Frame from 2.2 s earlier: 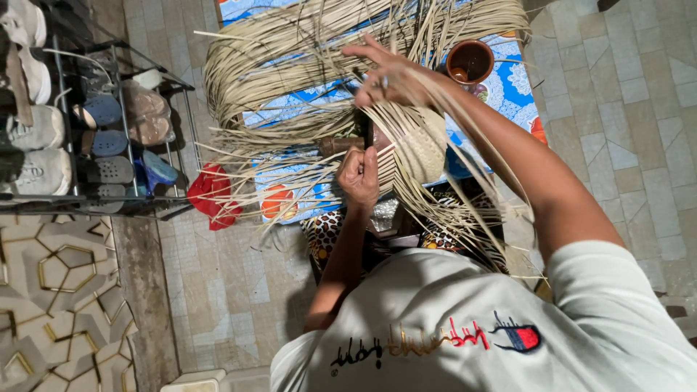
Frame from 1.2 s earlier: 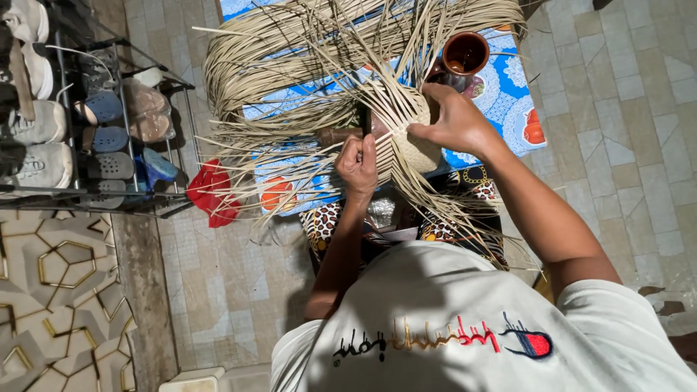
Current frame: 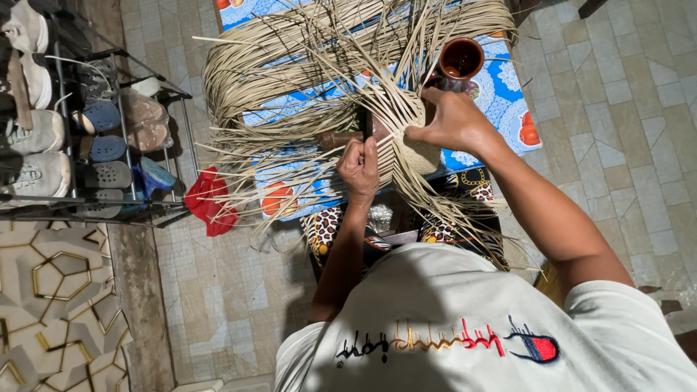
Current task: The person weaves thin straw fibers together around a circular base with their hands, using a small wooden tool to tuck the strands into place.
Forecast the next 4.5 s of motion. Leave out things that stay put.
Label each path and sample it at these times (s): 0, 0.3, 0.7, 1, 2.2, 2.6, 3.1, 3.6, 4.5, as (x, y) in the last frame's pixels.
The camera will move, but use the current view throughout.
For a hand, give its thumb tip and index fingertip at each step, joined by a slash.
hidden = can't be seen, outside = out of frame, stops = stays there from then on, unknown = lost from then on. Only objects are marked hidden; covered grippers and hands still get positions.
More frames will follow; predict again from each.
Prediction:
right hand: (401, 135)/(424, 96) (404, 139)/(425, 103) (396, 139)/(422, 102) (398, 144)/(424, 100) (404, 142)/(393, 145) (430, 192)/(408, 185) (423, 107)/(418, 107) (391, 85)/(404, 102) (413, 98)/(414, 98)

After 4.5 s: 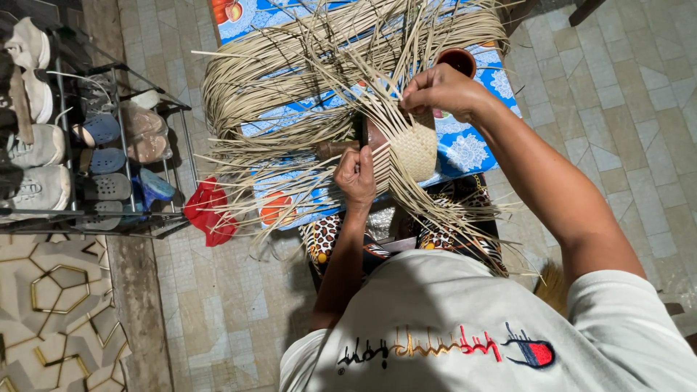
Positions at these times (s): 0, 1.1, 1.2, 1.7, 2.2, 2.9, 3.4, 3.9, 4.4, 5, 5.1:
left hand: (366, 150)/(364, 171) (368, 146)/(369, 169) (368, 147)/(369, 168) (368, 148)/(365, 171) (368, 146)/(364, 169) (375, 150)/(373, 172) (370, 147)/(369, 169) (370, 149)/(367, 168) (375, 152)/(389, 143) (350, 142)/(391, 133) (354, 147)/(387, 132)
right hand: (403, 106)/(404, 106) (451, 152)/(462, 158) (488, 173)/(497, 180) (462, 94)/(464, 88) (338, 59)/(349, 70) (538, 163)/(573, 112) (423, 157)/(388, 120) (404, 142)/(397, 140) (408, 140)/(397, 139) (384, 119)/(389, 114) (387, 110)/(383, 109)

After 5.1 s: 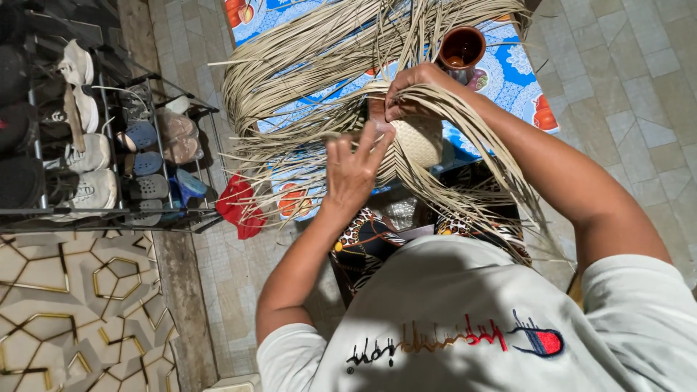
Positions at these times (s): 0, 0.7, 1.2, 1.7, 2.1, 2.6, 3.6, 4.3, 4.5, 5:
partly woven straw basket on a wooden form: (407, 137) (399, 138) (394, 136) (392, 136) (391, 137) (392, 138) (390, 138) (388, 141) stops
left hand: (358, 144)/(389, 128) (375, 145)/(386, 129) (375, 146)/(388, 134) (374, 145)/(385, 130) (375, 147)/(385, 132) (368, 145)/(384, 134) stops
right hand: (390, 105)/(386, 103) (399, 147)/(398, 136) (373, 99)/(374, 102) (402, 136)/(394, 132) (394, 124)/(391, 117) (397, 113)/(395, 117) (405, 126)/(399, 125) (399, 114)/(399, 109) (404, 133)/(406, 129) (394, 93)/(384, 62)

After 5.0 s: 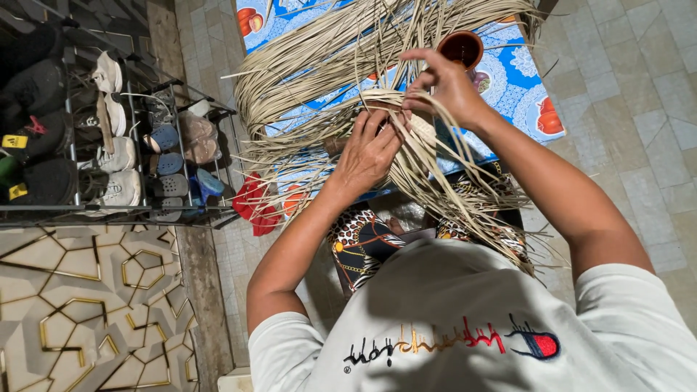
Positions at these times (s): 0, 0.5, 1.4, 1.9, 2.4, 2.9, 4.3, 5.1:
left hand: (387, 139)/(407, 121) (393, 137)/(405, 128) (390, 143)/(416, 120) (412, 153)/(417, 127) (411, 154)/(417, 123) (409, 156)/(419, 125) (404, 152)/(416, 123) (384, 141)/(387, 136)
right hand: (410, 90)/(400, 59) (412, 128)/(387, 92) (415, 106)/(416, 112) (408, 110)/(409, 113) (414, 118)/(414, 117) (421, 121)/(420, 114) (322, 26)/(327, 24) (422, 137)/(413, 121)

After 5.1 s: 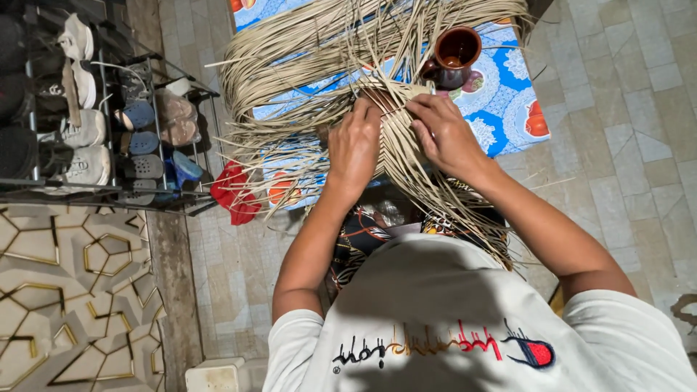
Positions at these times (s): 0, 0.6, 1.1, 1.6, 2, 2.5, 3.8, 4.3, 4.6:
left hand: (374, 125)/(378, 119) (353, 137)/(359, 133) (357, 123)/(356, 137) (356, 123)/(360, 146) (355, 125)/(359, 147) stops
right hand: (413, 123)/(405, 105) (389, 137)/(382, 117) (379, 140)/(373, 117) (434, 112)/(423, 87) (401, 147)/(388, 108) (380, 79)/(381, 71) (671, 126)/(661, 147) (383, 91)/(392, 93) (387, 95)/(397, 95)

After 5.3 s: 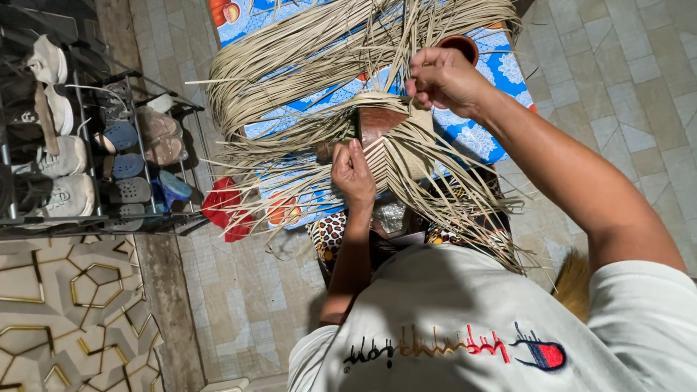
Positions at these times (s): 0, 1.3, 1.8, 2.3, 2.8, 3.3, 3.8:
left hand: (354, 144)/(358, 167) (358, 141)/(361, 166) (351, 144)/(357, 164) (352, 142)/(356, 166) (357, 135)/(363, 123) (345, 147)/(374, 123) (361, 142)/(372, 117)
right hand: (409, 79)/(412, 74) (599, 177)/(655, 140) (417, 147)/(394, 97) (390, 138)/(380, 128) (397, 135)/(381, 134) (386, 135)/(389, 118) (365, 108)/(365, 109)

